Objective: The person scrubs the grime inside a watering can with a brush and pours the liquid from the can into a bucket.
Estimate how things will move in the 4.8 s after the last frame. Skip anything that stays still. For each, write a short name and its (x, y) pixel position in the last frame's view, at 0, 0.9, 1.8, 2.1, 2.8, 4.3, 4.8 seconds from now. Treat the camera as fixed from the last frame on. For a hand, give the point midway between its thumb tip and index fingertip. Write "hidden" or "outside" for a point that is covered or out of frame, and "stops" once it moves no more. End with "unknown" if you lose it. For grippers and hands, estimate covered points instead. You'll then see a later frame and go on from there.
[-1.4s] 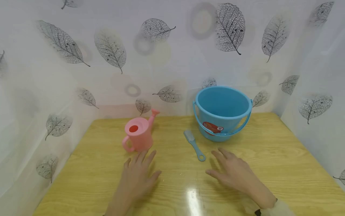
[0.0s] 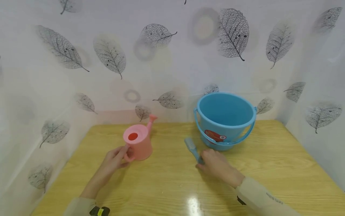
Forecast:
pink watering can: (138, 142) (139, 142) (138, 142) (138, 141) (140, 144) (150, 142) (154, 142)
blue scrub brush with white bristles: (195, 152) (195, 153) (193, 154) (196, 150) (199, 147) (197, 139) (195, 141)
left hand: (130, 150) (131, 152) (128, 147) (130, 147) (134, 142) (145, 150) (148, 157)
right hand: (200, 166) (201, 167) (202, 166) (205, 163) (207, 159) (208, 150) (208, 150)

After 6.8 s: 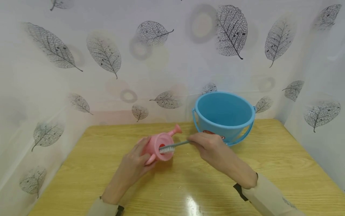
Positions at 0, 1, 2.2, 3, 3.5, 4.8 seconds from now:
blue scrub brush with white bristles: (180, 144) (170, 152) (170, 149) (168, 152) (164, 153) (166, 151)
right hand: (188, 143) (173, 152) (172, 149) (167, 154) (164, 156) (171, 154)

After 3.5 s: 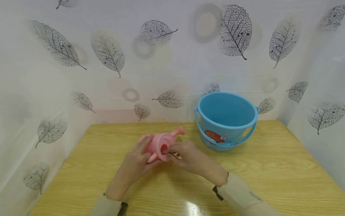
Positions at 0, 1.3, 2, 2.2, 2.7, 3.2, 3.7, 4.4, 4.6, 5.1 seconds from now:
blue scrub brush with white bristles: (167, 152) (168, 150) (169, 152) (173, 150) (170, 151) (168, 150) (169, 152) (175, 149) (171, 150) (168, 152)
right hand: (166, 155) (173, 154) (178, 151) (179, 149) (175, 151) (174, 152) (173, 153) (179, 149) (173, 151) (168, 154)

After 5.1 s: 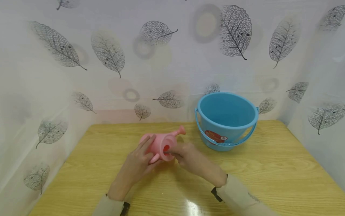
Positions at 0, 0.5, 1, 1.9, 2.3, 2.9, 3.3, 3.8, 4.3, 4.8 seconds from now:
right hand: (168, 154) (169, 154) (176, 150) (177, 150) (171, 152) (166, 153) (169, 153) (176, 151) (174, 152) (172, 156)

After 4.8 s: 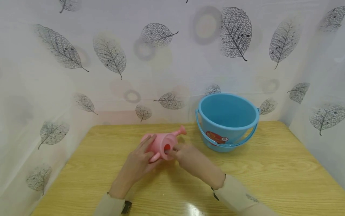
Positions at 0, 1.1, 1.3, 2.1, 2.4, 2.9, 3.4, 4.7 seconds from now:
blue scrub brush with white bristles: (168, 151) (174, 148) (174, 149) (170, 151) (169, 151) (170, 150) (176, 148) (169, 152)
right hand: (173, 157) (177, 149) (177, 149) (170, 153) (168, 153) (169, 151) (178, 149) (169, 154)

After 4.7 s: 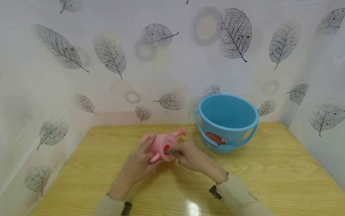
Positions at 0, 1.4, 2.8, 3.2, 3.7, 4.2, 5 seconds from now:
right hand: (169, 155) (176, 152) (173, 153) (171, 152) (174, 148) (173, 150) (173, 155)

